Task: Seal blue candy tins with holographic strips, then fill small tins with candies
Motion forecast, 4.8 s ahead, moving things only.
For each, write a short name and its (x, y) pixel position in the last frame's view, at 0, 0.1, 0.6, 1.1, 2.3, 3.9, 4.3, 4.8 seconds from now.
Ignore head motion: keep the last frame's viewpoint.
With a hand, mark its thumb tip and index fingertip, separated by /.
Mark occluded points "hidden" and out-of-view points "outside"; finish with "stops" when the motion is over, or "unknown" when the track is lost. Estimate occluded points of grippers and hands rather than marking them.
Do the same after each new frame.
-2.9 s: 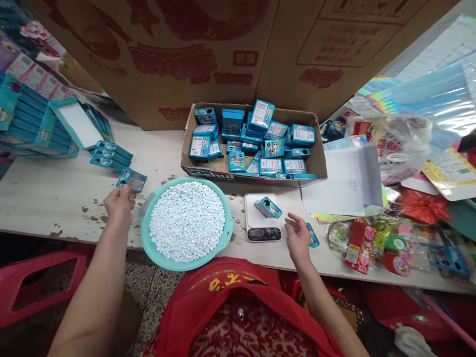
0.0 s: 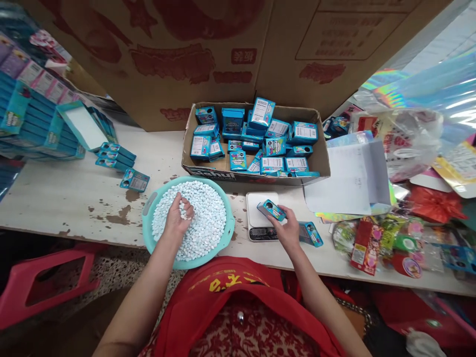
blue candy tin: (271, 211) (267, 210) (229, 217) (232, 218) (271, 212) (116, 199) stops
blue candy tin: (310, 234) (310, 234) (310, 234) (310, 234) (310, 234) (302, 225) (269, 209) (269, 209)
left hand: (182, 190)/(184, 201) (190, 188)/(191, 202) (208, 185)/(214, 203) (208, 183)/(211, 201) (188, 197)/(189, 203) (138, 198)/(135, 196) (212, 215)/(207, 210) (175, 197)/(182, 201)
right hand: (270, 215)/(279, 207) (265, 211)/(271, 204) (224, 221)/(225, 210) (229, 223)/(232, 212) (282, 223)/(291, 211) (299, 228)/(308, 224) (278, 214)/(287, 205) (299, 220)/(297, 217)

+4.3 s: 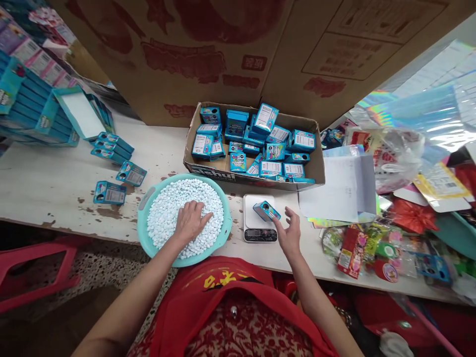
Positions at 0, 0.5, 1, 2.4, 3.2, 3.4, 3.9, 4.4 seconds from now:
blue candy tin: (202, 145) (202, 145) (202, 145) (203, 142) (212, 202) (220, 234) (208, 254) (217, 232)
left hand: (211, 213)/(206, 209) (176, 193)/(182, 197) (181, 191)/(181, 200) (214, 156)/(205, 139) (199, 203)/(204, 195) (215, 227)/(221, 227) (200, 202)/(193, 196) (194, 200)/(192, 202)
right hand: (275, 217)/(284, 208) (294, 223)/(292, 220) (262, 212)/(270, 206) (267, 213)/(274, 209) (233, 222)/(244, 195) (224, 249)/(223, 207) (204, 266)/(207, 246) (210, 242)/(217, 228)

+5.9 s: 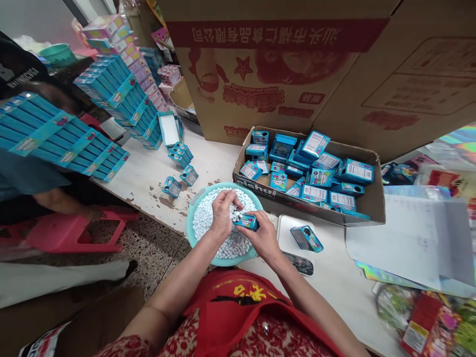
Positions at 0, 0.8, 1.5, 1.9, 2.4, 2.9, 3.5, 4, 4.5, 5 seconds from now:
blue candy tin: (246, 221) (248, 223) (264, 226) (255, 225) (244, 224) (247, 224) (249, 224) (259, 229) (358, 284) (350, 285)
left hand: (236, 191)/(236, 199) (239, 194)/(241, 199) (239, 210)/(235, 208) (232, 200)/(227, 205) (229, 193)/(230, 201) (233, 188)/(235, 203) (239, 191)/(242, 205) (235, 186)/(238, 195) (247, 208)/(244, 210) (240, 193)/(238, 201)
right hand: (239, 224)/(244, 216) (240, 222)/(244, 214) (257, 229)/(264, 219) (249, 227)/(255, 218) (236, 226)/(241, 217) (238, 225)/(244, 216) (242, 224)/(247, 216) (255, 233)/(262, 221) (359, 279)/(375, 291) (310, 237)/(320, 234)

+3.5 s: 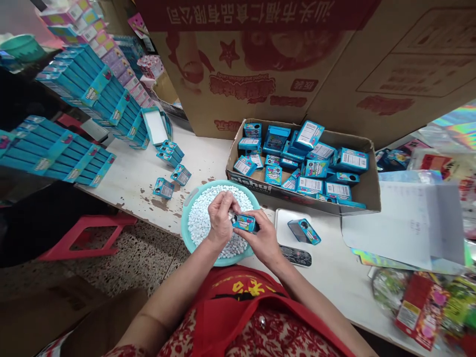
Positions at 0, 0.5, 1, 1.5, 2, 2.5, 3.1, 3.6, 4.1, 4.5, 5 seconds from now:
blue candy tin: (304, 231) (304, 231) (304, 231) (305, 227) (259, 220) (275, 222) (303, 228) stops
blue candy tin: (245, 223) (254, 228) (353, 271) (346, 273) stops
blue candy tin: (245, 166) (245, 166) (245, 166) (245, 166) (245, 166) (245, 166) (246, 160) (233, 182) (260, 236) (246, 242) (252, 226)
left hand: (231, 191)/(235, 206) (227, 186)/(231, 194) (242, 205)/(240, 207) (234, 190)/(232, 199) (250, 184)/(248, 202) (246, 196)/(240, 199) (258, 164)/(253, 154) (226, 177)/(232, 175) (222, 199)/(220, 197) (241, 204)/(233, 201) (229, 198)/(228, 201)
right hand: (236, 226)/(241, 216) (250, 234)/(258, 220) (356, 268)/(372, 278) (307, 230)/(316, 226) (257, 224)/(260, 214) (278, 226)/(283, 218) (309, 236)/(326, 230) (279, 226)/(289, 211) (251, 248)/(259, 232) (242, 253)/(248, 240) (245, 230)/(251, 221)

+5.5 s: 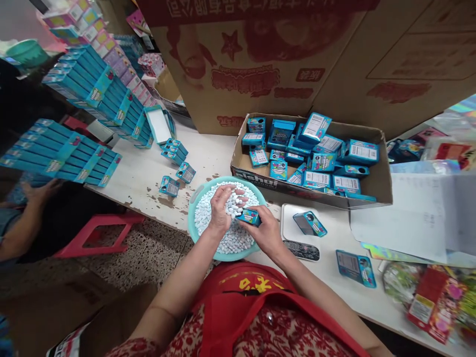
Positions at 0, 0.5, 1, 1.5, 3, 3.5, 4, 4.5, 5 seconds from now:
left hand: (230, 188)/(233, 189) (235, 183)/(237, 193) (237, 181)/(238, 189) (240, 181)/(242, 188) (225, 189)/(227, 194) (231, 181)/(229, 188) (232, 178)/(231, 187) (239, 180)/(236, 186) (238, 177)/(234, 183)
right hand: (239, 222)/(244, 212) (241, 217)/(243, 208) (241, 216)/(243, 207) (242, 213)/(245, 204) (236, 218)/(238, 208) (236, 215)/(239, 205) (238, 213)/(242, 202) stops

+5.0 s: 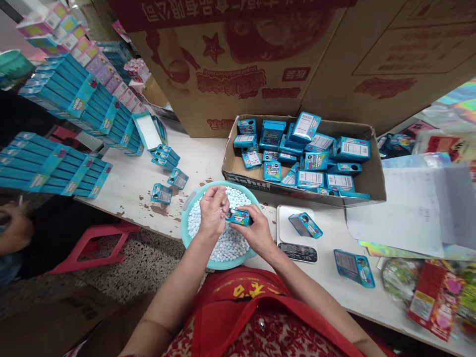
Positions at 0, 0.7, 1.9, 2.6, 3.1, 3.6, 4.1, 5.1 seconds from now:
blue candy tin: (306, 225) (306, 225) (306, 225) (286, 224) (282, 224) (299, 228) (297, 228) (314, 225)
blue candy tin: (238, 217) (265, 228) (346, 278) stops
left hand: (226, 185)/(223, 192) (253, 210)/(249, 209) (244, 199)/(247, 205) (271, 196)/(279, 209) (276, 205)/(276, 210) (279, 201)/(278, 212) (284, 203)/(286, 215) (237, 192)/(236, 197)
right hand: (231, 222)/(235, 211) (257, 232)/(262, 221) (325, 264)/(350, 258) (282, 225)/(287, 217) (283, 226)/(284, 217) (294, 228)/(298, 220) (300, 229)/(300, 221) (347, 239)/(351, 234)

